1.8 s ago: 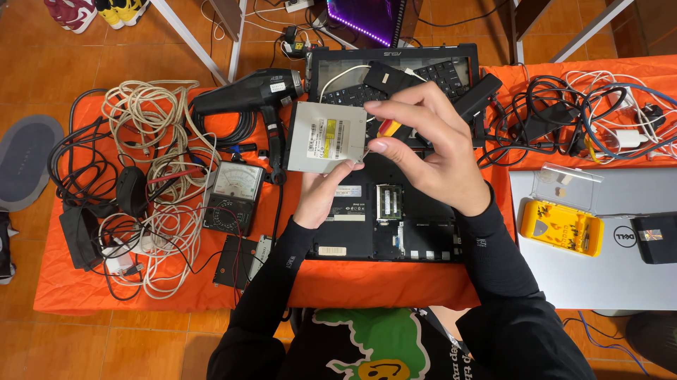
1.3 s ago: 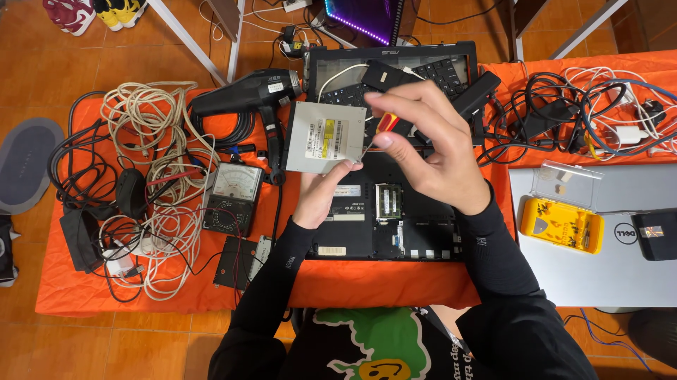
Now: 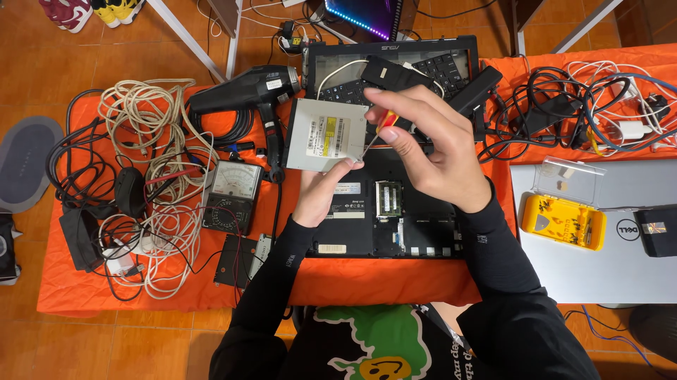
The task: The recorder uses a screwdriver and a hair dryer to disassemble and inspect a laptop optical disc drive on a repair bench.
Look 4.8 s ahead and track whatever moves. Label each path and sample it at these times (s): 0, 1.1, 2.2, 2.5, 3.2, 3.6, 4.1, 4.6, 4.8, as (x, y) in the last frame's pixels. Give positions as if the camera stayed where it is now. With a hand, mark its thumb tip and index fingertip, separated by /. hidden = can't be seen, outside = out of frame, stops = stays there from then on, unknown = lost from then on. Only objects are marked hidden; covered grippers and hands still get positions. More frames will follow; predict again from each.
right hand: (376, 129)/(369, 94) (371, 135)/(367, 97) (372, 137)/(368, 100) (374, 135)/(367, 99) (369, 140)/(369, 106) (371, 137)/(369, 100) (369, 142)/(370, 104) (371, 140)/(369, 101) (373, 137)/(372, 102)

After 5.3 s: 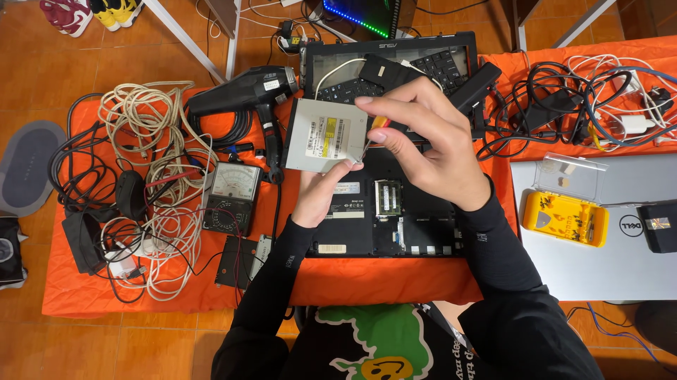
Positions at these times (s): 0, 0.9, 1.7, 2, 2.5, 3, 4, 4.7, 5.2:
red and yellow screwdriver: (377, 128) (381, 123) (391, 117) (452, 89) hidden hidden outside outside (657, 128)
left hand: (347, 161)/(347, 143) (349, 164)/(350, 146) (350, 165)/(349, 144) (346, 166)/(346, 142) (346, 161)/(350, 141) (348, 153)/(352, 139) (353, 150)/(355, 128) (351, 154)/(353, 134) (344, 168)/(351, 145)
right hand: (371, 135)/(365, 105) (368, 131)/(372, 92) (387, 116)/(397, 81) (461, 85)/(485, 59) unknown

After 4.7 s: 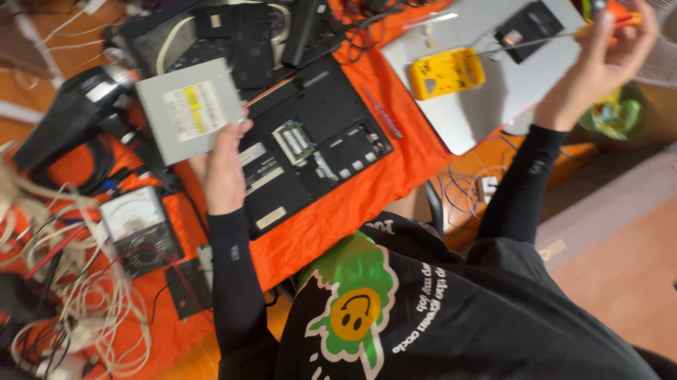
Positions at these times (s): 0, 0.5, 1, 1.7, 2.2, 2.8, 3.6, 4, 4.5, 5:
laptop optical disc drive: (190, 111) (199, 124) (182, 115) (186, 115) (184, 120) (205, 129) (209, 140) (212, 140) (213, 144) (214, 154)
silver metal drive cover with label: (191, 110) (201, 124) (183, 113) (187, 113) (187, 119) (209, 127) (213, 138) (215, 139) (215, 141) (202, 128)
red and yellow screwdriver: (580, 33) outside (385, 86) (375, 110) stops
left hand: (231, 125)/(223, 105) (233, 143)/(229, 118) (156, 153)/(201, 104) (126, 150)/(188, 93) (156, 149)/(202, 105) (168, 153)/(213, 110) (160, 156)/(202, 110) (165, 158)/(202, 114) (168, 161)/(203, 115) (159, 164)/(197, 116)
right hand: (609, 17)/(629, 8) outside (389, 91)/(398, 97) (360, 110)/(362, 94) (221, 167)/(123, 36) (236, 177)/(135, 76) (240, 181)/(141, 95) (241, 178)/(141, 96) (246, 177)/(145, 103) (247, 177)/(140, 98)

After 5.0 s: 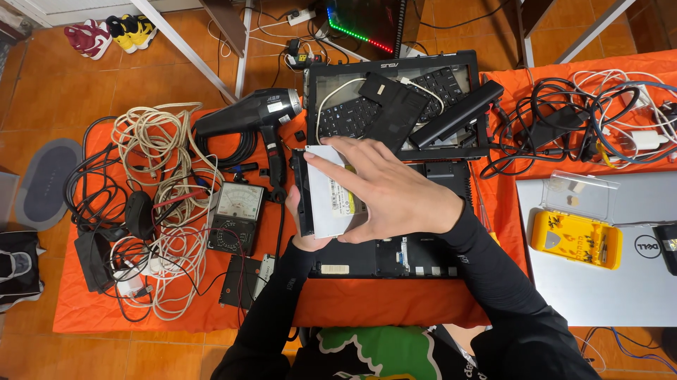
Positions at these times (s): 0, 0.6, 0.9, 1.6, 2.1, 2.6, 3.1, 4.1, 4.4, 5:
laptop optical disc drive: (328, 194) (327, 194) (326, 193) (330, 190) (334, 191) (330, 188) (329, 184) (316, 167) (317, 157) (293, 143)
silver metal drive cover with label: (337, 192) (336, 192) (336, 192) (348, 183) (374, 137) (440, 88) (445, 84) (448, 96) (424, 95) (352, 118)
left hand: (287, 184)/(332, 157) (289, 185)/(333, 158) (288, 185)/(333, 156) (290, 184)/(330, 158) (287, 183)/(332, 151) (282, 183)/(337, 142) (278, 178)/(335, 140) (266, 168)/(334, 140) (272, 165)/(313, 139) (244, 157)/(282, 129)
right hand: (347, 243)/(310, 156) (344, 244)/(311, 157) (344, 246)/(311, 157) (351, 237)/(325, 140) (368, 198)/(374, 85) (458, 75)/(434, 48) (508, 43)/(421, 51) (502, 54)/(467, 53) (462, 75)/(451, 71) (373, 96)/(374, 78)

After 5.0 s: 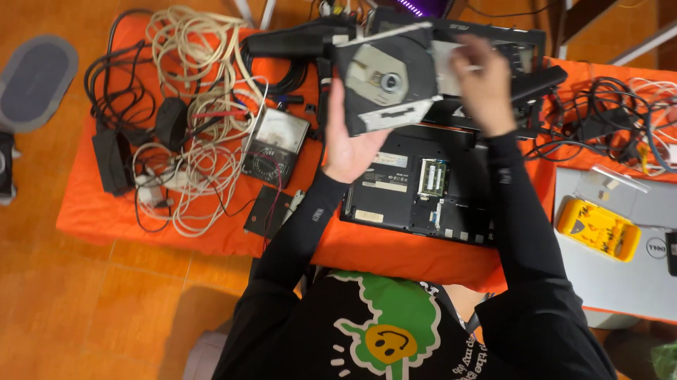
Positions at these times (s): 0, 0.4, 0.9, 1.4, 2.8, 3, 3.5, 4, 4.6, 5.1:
laptop optical disc drive: (385, 80) (293, 67) (280, 67) (283, 72) (360, 107) (362, 110) (360, 110) (358, 105) (356, 111) (356, 110)
silver metal drive cover with label: (450, 69) (472, 78) stops
black hair dryer: (307, 40) (316, 39) (329, 37) (440, 3) (506, 142) (504, 148) (491, 159) (495, 148) (506, 151) (513, 145)
left hand: (333, 84)/(375, 64) (249, 92)/(275, 59) (238, 94)/(262, 62) (241, 100)/(263, 62) (325, 112)/(354, 97) (329, 117)/(354, 101) (328, 119)/(351, 104) (335, 121)/(357, 107) (336, 127)/(355, 114) (337, 128)/(354, 113)
right hand: (457, 58)/(461, 39) (316, 95)/(329, 71) (310, 82)/(321, 79) (416, 60)/(432, 49) (470, 194)/(484, 169) (466, 197)/(482, 173) (455, 203)/(464, 192) (459, 196)/(469, 181) (467, 201)/(479, 173) (474, 198)/(489, 168)

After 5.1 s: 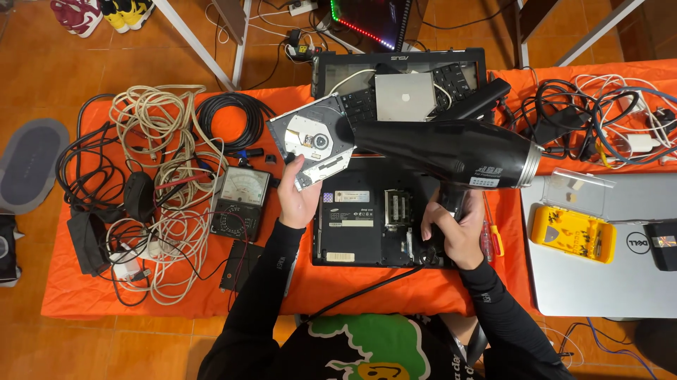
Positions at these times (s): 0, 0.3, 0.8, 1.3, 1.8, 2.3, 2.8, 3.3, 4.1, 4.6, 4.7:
black hair dryer: (457, 153) (456, 155) (453, 157) (455, 157) (453, 157) (456, 159) (455, 158) (443, 167) (435, 168) stops
left hand: (298, 159)/(313, 142) (300, 158)/(314, 142) (298, 157)/(314, 141) (303, 163)/(318, 145) (298, 158)/(310, 138) (306, 166)/(313, 135) (306, 156)/(301, 140) stops
right hand: (436, 207)/(444, 176) (435, 209)/(441, 177) (431, 210)/(439, 178) (432, 210)/(440, 178) (430, 210)/(438, 177) (432, 210)/(438, 180) (430, 211)/(437, 178) (421, 217)/(426, 189) stops

